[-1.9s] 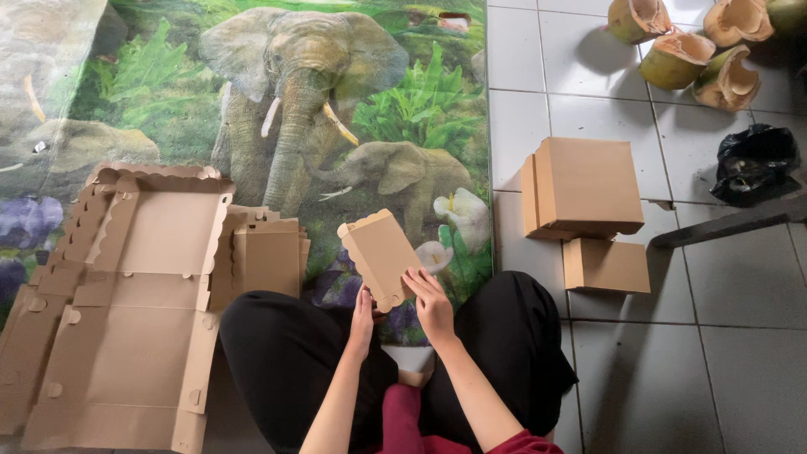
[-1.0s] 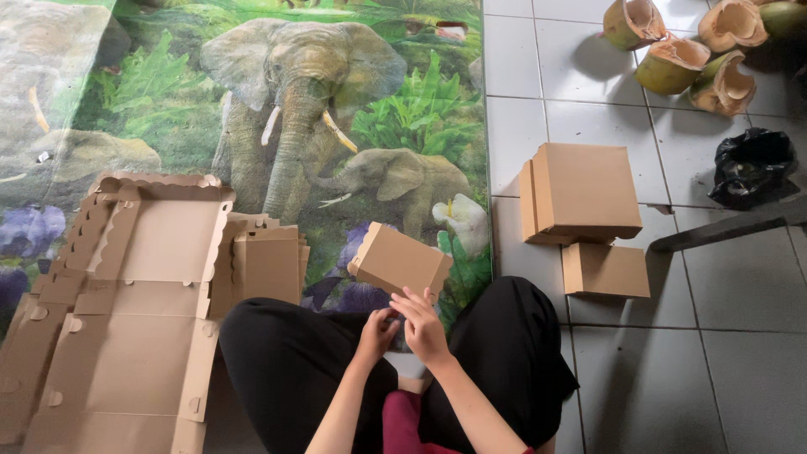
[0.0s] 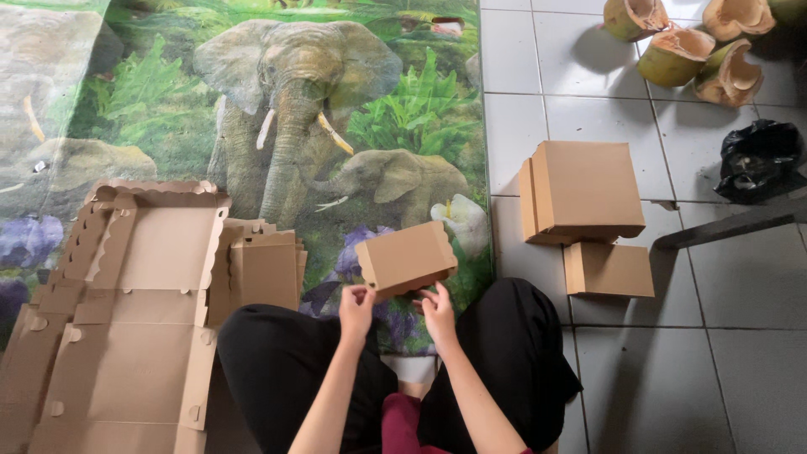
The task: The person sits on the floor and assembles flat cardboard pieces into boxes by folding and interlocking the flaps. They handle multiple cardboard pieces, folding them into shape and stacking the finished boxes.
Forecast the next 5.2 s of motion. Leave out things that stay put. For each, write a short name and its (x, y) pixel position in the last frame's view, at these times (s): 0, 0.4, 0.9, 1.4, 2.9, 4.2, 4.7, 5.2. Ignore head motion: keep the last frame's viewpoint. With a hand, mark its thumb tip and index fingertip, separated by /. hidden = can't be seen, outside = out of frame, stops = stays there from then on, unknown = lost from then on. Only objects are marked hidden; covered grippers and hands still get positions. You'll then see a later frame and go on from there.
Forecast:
small brown cardboard box with scalloped lid: (406, 259) (418, 271) (420, 271) (419, 269) (422, 262) (424, 259) (424, 259) (422, 253)
left hand: (373, 290)/(364, 287) (406, 317)/(394, 315) (394, 321)/(403, 316) (398, 317)/(400, 314) (397, 310)/(398, 309) (404, 297)/(393, 301) (401, 295)/(396, 299) (412, 302)/(412, 298)
right hand: (424, 301)/(436, 283) (430, 322)/(427, 303) (411, 321)/(411, 311) (414, 317)/(419, 315) (412, 306)/(408, 303) (403, 293)/(400, 285) (406, 299)/(409, 302) (410, 295)/(416, 291)

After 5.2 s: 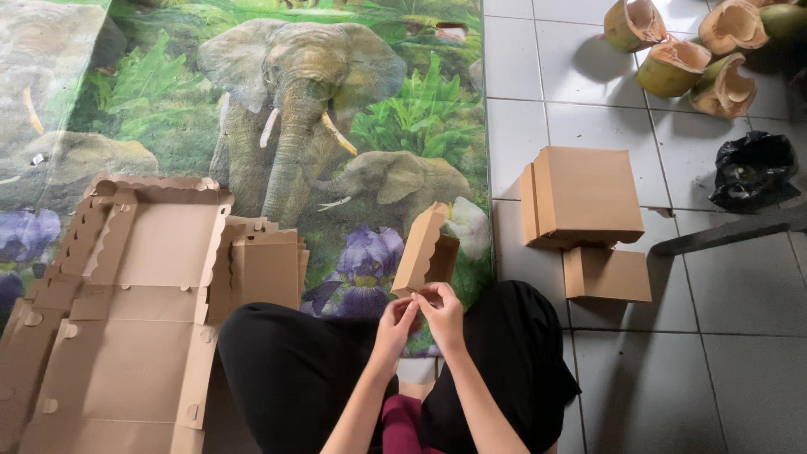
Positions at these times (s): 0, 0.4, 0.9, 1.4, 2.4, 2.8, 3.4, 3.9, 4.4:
small brown cardboard box with scalloped lid: (426, 255) (424, 254) (430, 276) (401, 269) (381, 266) (383, 269) stops
left hand: (416, 304)/(416, 299) (391, 285)/(399, 286) (376, 276)/(384, 284) (355, 259)/(360, 233) (407, 300)/(400, 305) (412, 302)/(407, 307) (416, 306)/(413, 311) (412, 307)/(408, 311) (417, 306)/(415, 308)
right hand: (414, 296)/(420, 292) (426, 303)/(419, 294) (459, 289)/(484, 288) (448, 288)/(446, 285) (423, 300)/(424, 298) stops

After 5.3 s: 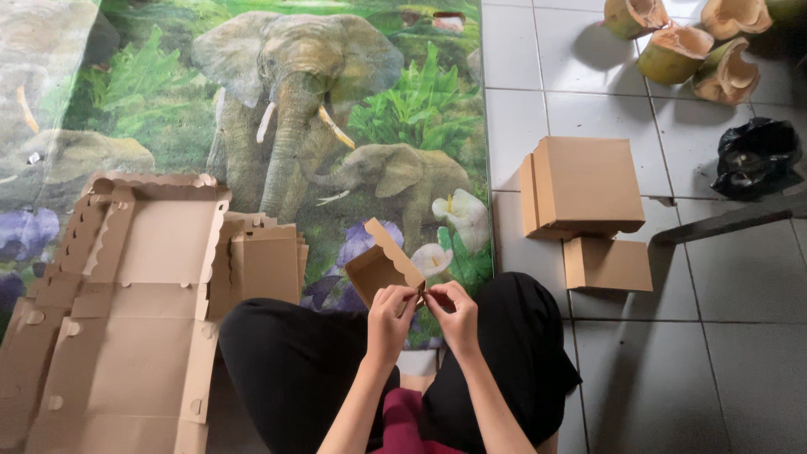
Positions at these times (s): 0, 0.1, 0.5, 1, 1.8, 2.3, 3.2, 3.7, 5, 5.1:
small brown cardboard box with scalloped lid: (383, 267) (383, 267) (387, 267) (387, 268) (389, 267) (386, 266) (407, 271) (406, 276) (391, 290) (390, 290)
left hand: (416, 297)/(415, 298) (419, 296)/(417, 296) (413, 283)/(415, 282) (416, 286)/(417, 286) (414, 285)/(411, 282) (414, 283)/(407, 283) (419, 292)/(422, 294) (394, 306)/(397, 311) (365, 317)/(361, 324) (365, 318)/(361, 322)
right hand: (423, 296)/(427, 293) (426, 294)/(427, 291) (422, 295)/(423, 293) (417, 296)/(421, 293) (418, 292)/(422, 291) (416, 293)/(413, 287) (425, 296)/(432, 283) (418, 310)/(418, 289) (399, 336)/(400, 302) (399, 335)/(401, 302)

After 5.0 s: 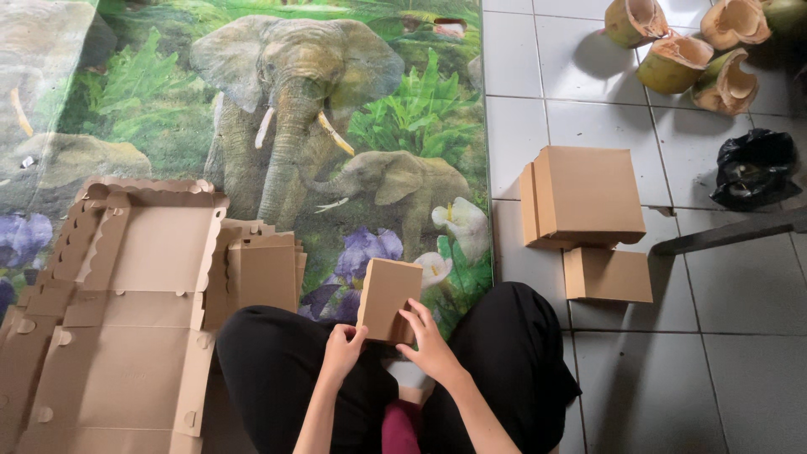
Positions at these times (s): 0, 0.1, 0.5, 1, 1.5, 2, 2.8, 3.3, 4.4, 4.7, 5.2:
small brown cardboard box with scalloped lid: (390, 300) (389, 300) (391, 301) (401, 299) (403, 299) (407, 294) (407, 293) (409, 291) (409, 291) (403, 287) (402, 285)
left hand: (364, 327)/(359, 334) (363, 327)/(359, 331) (360, 330)/(362, 327) (388, 341)/(386, 340) (388, 341)/(387, 339) (402, 333)/(396, 332) (404, 331)/(390, 311) (377, 265)/(377, 262) (368, 272)/(374, 277) (363, 308)/(364, 315) (375, 287)/(361, 267)
right hand: (397, 347)/(399, 313) (398, 346)/(400, 312) (397, 345)/(399, 313) (406, 333)/(411, 304) (409, 331)/(412, 303) (403, 333)/(417, 297) (406, 331)/(417, 296) (405, 330)/(418, 296) (409, 339)/(388, 307) (430, 317)/(427, 283) (432, 286)/(438, 266)

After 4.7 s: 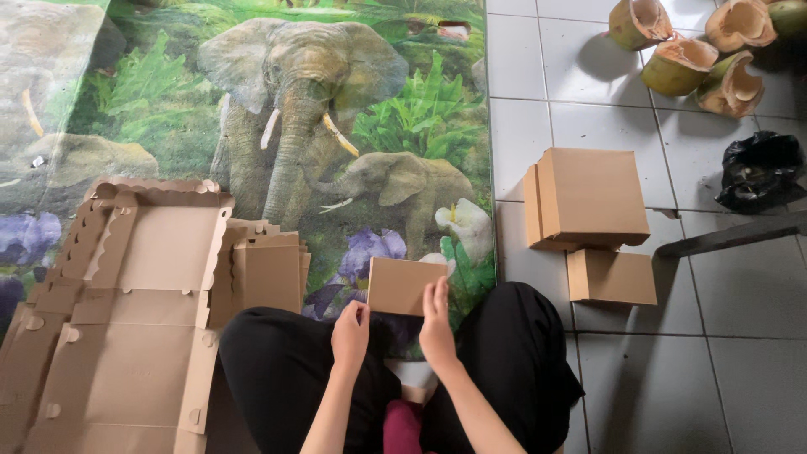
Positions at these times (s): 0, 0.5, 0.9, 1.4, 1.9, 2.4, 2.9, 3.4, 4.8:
left hand: (365, 309)/(366, 315) (378, 287)/(364, 268) (372, 288)/(368, 273) (375, 292)/(368, 277) (375, 289)/(362, 273) (365, 290)/(365, 277) (375, 296)/(368, 281) (379, 299)/(370, 286) (431, 312)/(454, 286)
right hand: (433, 318)/(430, 284) (435, 287)/(441, 267) (437, 287)/(441, 273) (434, 286)/(438, 284) (428, 284)/(432, 276) (420, 295)/(434, 285) (401, 348)/(407, 311) (409, 340)/(414, 306) (454, 332)/(437, 294)

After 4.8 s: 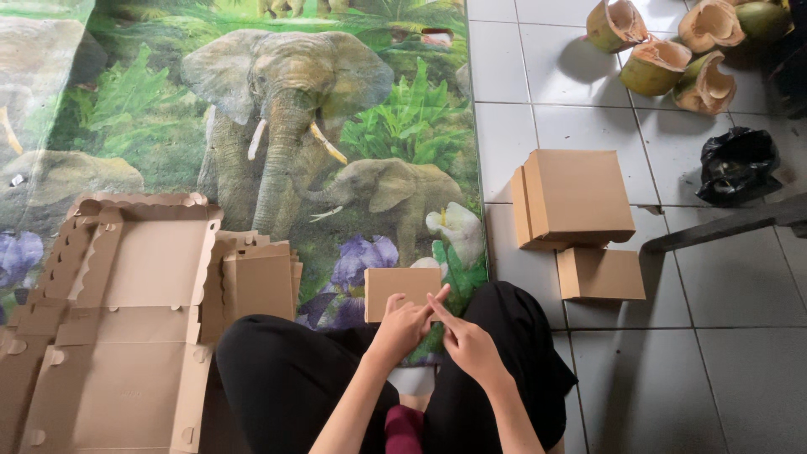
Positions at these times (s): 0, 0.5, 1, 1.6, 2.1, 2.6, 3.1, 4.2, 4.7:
small brown cardboard box with scalloped lid: (402, 293) (402, 293) (404, 286) (430, 272) (656, 303) (631, 282) (629, 283) (618, 261) (618, 261)
left hand: (426, 315)/(447, 288) (414, 314)/(414, 297) (403, 300)/(379, 268) (372, 268)/(371, 252) (420, 348)/(406, 317) (417, 350)/(403, 318) (418, 349)/(404, 316) (420, 351)/(405, 317) (213, 335)/(198, 316)
right hand: (450, 334)/(431, 297) (482, 388)/(478, 391) (425, 283)/(443, 259) (454, 279)/(469, 266) (661, 334)/(687, 358) (628, 307)/(654, 327) (627, 311)/(643, 322) (534, 315)/(537, 308) (466, 320)/(469, 305)

